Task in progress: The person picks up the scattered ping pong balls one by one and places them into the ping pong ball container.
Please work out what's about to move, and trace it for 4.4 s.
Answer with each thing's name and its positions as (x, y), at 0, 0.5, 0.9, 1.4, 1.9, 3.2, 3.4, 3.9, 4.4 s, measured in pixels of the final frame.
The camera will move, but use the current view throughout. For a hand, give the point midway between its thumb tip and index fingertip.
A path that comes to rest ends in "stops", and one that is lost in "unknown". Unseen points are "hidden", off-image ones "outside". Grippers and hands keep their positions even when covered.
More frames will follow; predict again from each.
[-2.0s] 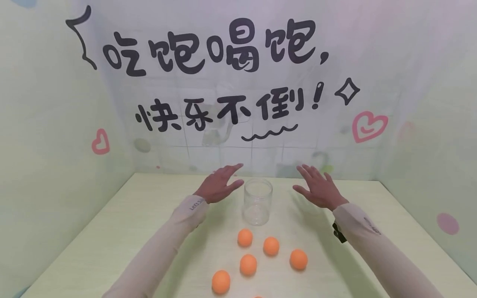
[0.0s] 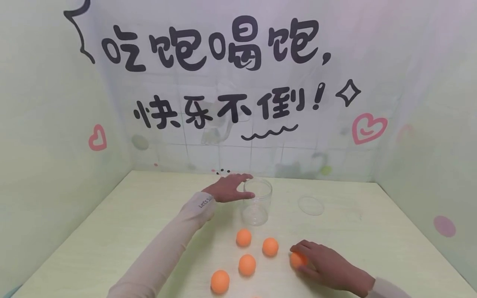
orange ping pong ball: (299, 259) (297, 261) (297, 260) (296, 260) (294, 247) (277, 196) (271, 192) (261, 183) (257, 180)
right hand: (286, 259) (284, 260) (285, 261) (284, 259) (284, 250) (268, 200) (263, 195) (253, 185) (249, 183)

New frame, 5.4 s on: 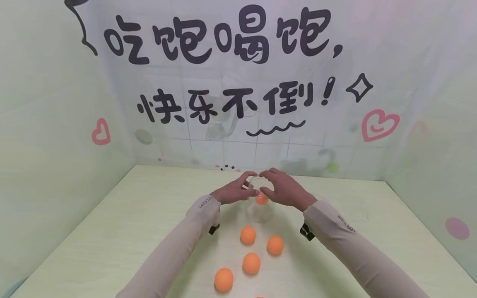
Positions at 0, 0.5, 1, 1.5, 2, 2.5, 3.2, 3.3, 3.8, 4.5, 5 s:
right hand: (253, 183) (253, 184) (253, 185) (253, 183) (260, 183) (262, 199) (265, 220) (264, 222) (262, 235) (262, 246) (262, 250)

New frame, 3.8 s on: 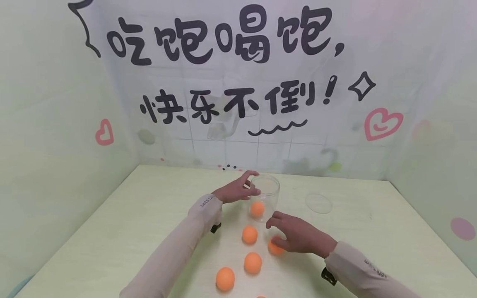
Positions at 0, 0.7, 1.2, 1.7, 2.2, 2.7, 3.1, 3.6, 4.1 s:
orange ping pong ball: (277, 246) (277, 244) (277, 245) (278, 240) (277, 228) (279, 215) (281, 199) (279, 184) (269, 179)
right hand: (264, 234) (263, 245) (264, 249) (264, 243) (263, 231) (263, 219) (266, 203) (264, 187) (256, 184)

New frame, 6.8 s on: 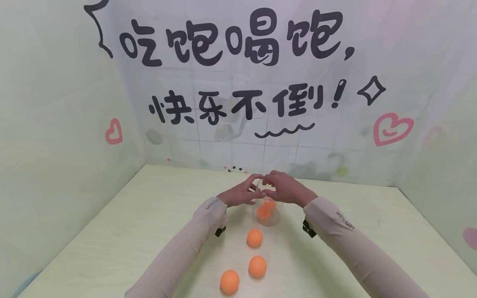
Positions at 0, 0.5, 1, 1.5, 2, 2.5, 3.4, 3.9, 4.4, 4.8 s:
right hand: (256, 190) (257, 186) (263, 182) (264, 188) (263, 199) (258, 214) (244, 235) (241, 239) (236, 243) (238, 243)

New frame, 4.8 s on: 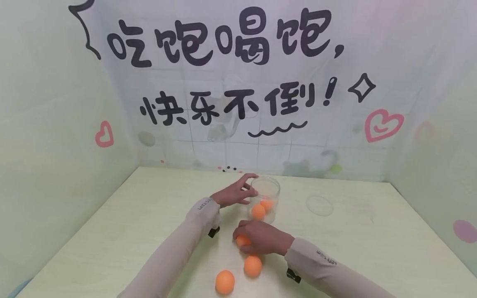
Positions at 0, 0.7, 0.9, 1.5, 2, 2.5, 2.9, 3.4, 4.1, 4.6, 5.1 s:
orange ping pong ball: (244, 240) (254, 232) (260, 228) (270, 207) (272, 195) (273, 189) (270, 188) (268, 184) (265, 185) stops
right hand: (232, 243) (243, 235) (247, 231) (258, 211) (258, 199) (259, 192) (258, 190) (254, 186) (253, 188) stops

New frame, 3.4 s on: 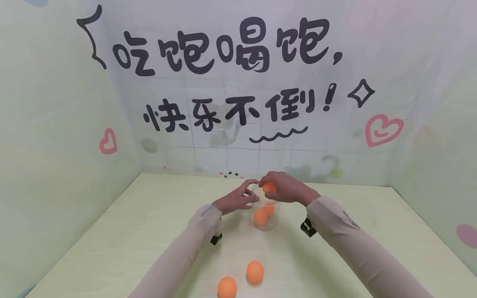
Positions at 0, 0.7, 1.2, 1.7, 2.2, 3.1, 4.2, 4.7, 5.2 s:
orange ping pong ball: (269, 189) (267, 189) (266, 191) (266, 191) (266, 193) (264, 210) stops
right hand: (256, 191) (255, 193) (253, 194) (253, 194) (252, 194) (252, 194) (259, 192) (264, 199) (264, 212)

